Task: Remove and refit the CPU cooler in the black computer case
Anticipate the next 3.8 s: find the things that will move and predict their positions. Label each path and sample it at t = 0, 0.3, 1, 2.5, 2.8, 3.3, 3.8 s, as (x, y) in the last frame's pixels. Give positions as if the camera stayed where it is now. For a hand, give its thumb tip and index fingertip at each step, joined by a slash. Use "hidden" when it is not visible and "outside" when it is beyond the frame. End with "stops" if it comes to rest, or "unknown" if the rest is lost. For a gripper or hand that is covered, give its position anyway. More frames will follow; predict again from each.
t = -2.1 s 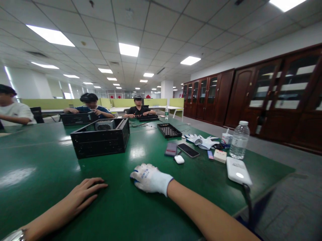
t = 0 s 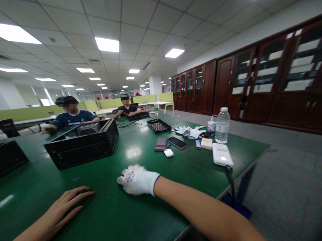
right hand: (122, 186)/(121, 183) (122, 186)/(121, 183) (122, 185)/(122, 182) (121, 188)/(119, 184) (121, 190)/(118, 183) (123, 190)/(121, 179) (123, 193)/(119, 182)

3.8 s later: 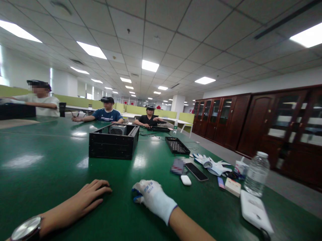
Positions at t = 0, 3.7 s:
black open computer case: (114, 141) (101, 183)
left hand: (102, 199)/(113, 191) (25, 215)/(70, 168)
right hand: (135, 204)/(133, 190) (149, 170)/(148, 166)

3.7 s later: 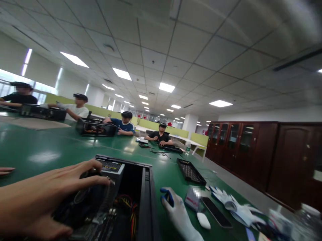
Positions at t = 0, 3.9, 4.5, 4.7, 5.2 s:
black open computer case: (118, 201) (103, 199) (129, 157) stops
black CPU cooler with fan: (85, 203) (104, 189) hidden hidden hidden
left hand: (59, 219)/(100, 180) (106, 203)/(115, 186) (121, 200)/(133, 198) (105, 211)/(115, 210) (105, 224)/(115, 227)
right hand: (162, 196)/(161, 191) (175, 202)/(171, 196) (167, 208)/(168, 210) (167, 208)/(167, 212) (158, 203)/(158, 201)

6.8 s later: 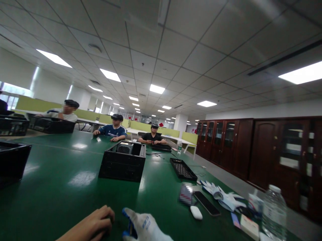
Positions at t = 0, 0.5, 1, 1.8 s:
right hand: outside/(125, 208) outside/(122, 212) outside/(124, 209) (127, 239)/(123, 214)

